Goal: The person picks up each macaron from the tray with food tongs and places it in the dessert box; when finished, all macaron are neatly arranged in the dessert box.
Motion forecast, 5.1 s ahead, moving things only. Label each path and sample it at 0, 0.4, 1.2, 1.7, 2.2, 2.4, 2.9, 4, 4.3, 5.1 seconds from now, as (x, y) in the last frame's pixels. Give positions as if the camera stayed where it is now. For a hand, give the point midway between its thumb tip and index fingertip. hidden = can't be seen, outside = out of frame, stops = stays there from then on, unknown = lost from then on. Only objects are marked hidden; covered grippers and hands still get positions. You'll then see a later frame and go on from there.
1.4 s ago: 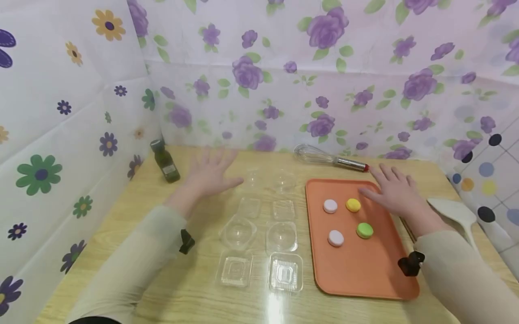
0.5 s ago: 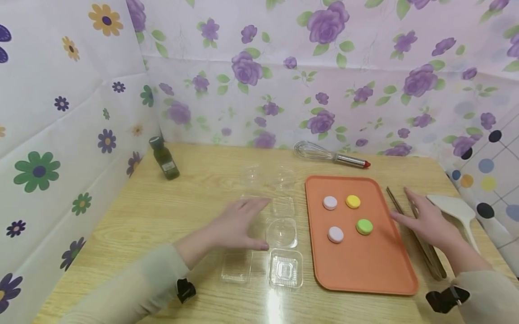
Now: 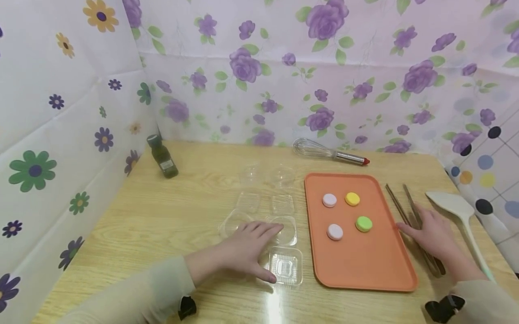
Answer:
metal food tongs: (422, 234) (421, 233) (418, 220) (411, 224) (412, 233) (412, 233) (409, 234) (355, 244) (342, 253) (338, 258)
green macaron: (364, 223) (364, 223) (364, 223) (364, 223) (364, 223) (364, 223) (363, 222) (304, 245) (292, 259) (285, 263)
left hand: (276, 248) (281, 259) (282, 260) (283, 261) (283, 262) (282, 263) (280, 263) stops
right hand: (399, 211) (403, 212) (402, 210) (385, 219) (385, 233) (385, 234) (383, 233) (329, 248) (318, 258) (312, 262)

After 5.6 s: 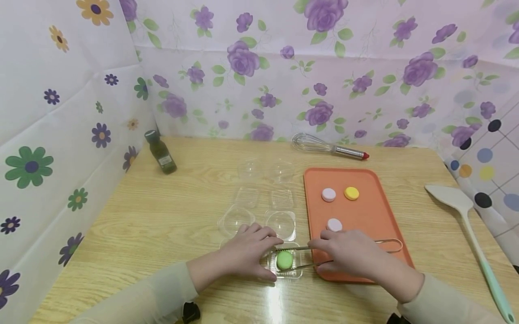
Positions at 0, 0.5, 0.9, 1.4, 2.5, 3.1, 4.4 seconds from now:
metal food tongs: (337, 252) (354, 243) (370, 234) (383, 232) (367, 230) (317, 237) (282, 245)
pale pink macaron: (334, 225) (334, 225) (334, 225) (334, 225) (315, 222) (265, 241) (236, 257)
left hand: (276, 258) (271, 253) (256, 251) (235, 253) (229, 255) stops
right hand: (310, 257) (327, 243) (344, 231) (357, 229) (341, 228) (296, 240) (262, 251)

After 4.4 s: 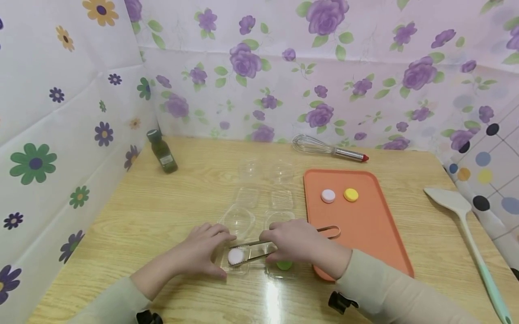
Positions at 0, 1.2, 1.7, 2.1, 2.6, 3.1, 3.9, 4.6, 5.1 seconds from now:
metal food tongs: (282, 245) (350, 222) (375, 210) (389, 207) (393, 212) (392, 209) (349, 197) (329, 195) (327, 190)
yellow macaron: (351, 194) (351, 194) (351, 194) (351, 194) (352, 194) (346, 190) (305, 185) (284, 192) (284, 194)
left hand: (229, 254) (245, 222) (267, 194) (275, 189) stops
right hand: (262, 250) (325, 221) (351, 208) (364, 202) (368, 205) (367, 204) (326, 196) (306, 197) (307, 198)

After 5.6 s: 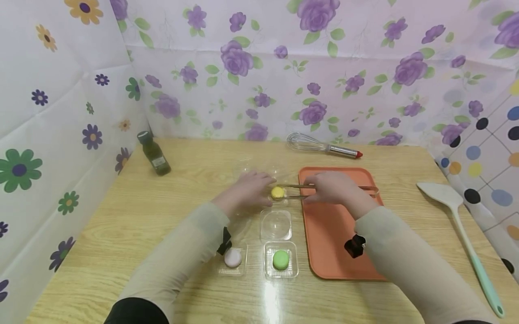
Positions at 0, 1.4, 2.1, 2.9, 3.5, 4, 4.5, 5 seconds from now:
metal food tongs: (326, 190) (367, 196) (365, 198) (326, 184) (288, 186) (282, 186) stops
pale pink macaron: (323, 193) (323, 193) (321, 189) (282, 179) (247, 185) (243, 189) stops
right hand: (300, 195) (342, 197) (342, 198) (302, 187) (268, 189) (262, 191) (261, 192) (262, 188)

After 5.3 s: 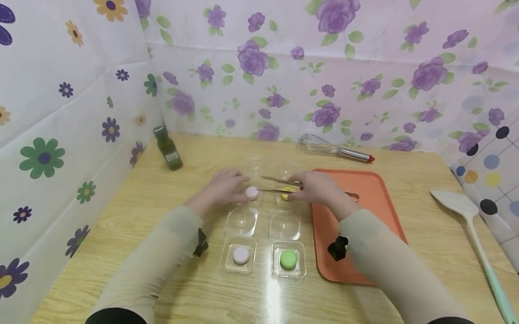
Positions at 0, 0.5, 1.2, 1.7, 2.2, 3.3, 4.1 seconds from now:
metal food tongs: (307, 190) (337, 192) (397, 203) (427, 225) (430, 235) stops
left hand: (248, 188) (248, 187) (249, 188) (249, 188) (249, 188) (266, 171) (277, 167)
right hand: (284, 189) (310, 189) (371, 194) (400, 207) (408, 215) (325, 174) (293, 165)

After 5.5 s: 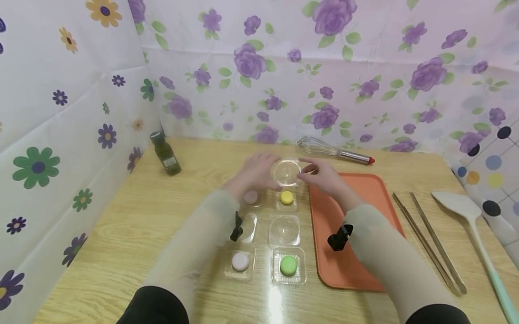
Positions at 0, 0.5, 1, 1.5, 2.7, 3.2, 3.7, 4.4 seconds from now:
clear plastic hinged dessert box: (286, 185) (287, 189) (287, 190) (287, 190) (286, 195) stops
left hand: (278, 172) (279, 170) (280, 173) (280, 172) (277, 193) (278, 194) (277, 194) (257, 175)
right hand: (293, 166) (294, 165) (293, 168) (291, 174) (287, 195) (288, 196) (288, 195) (276, 177)

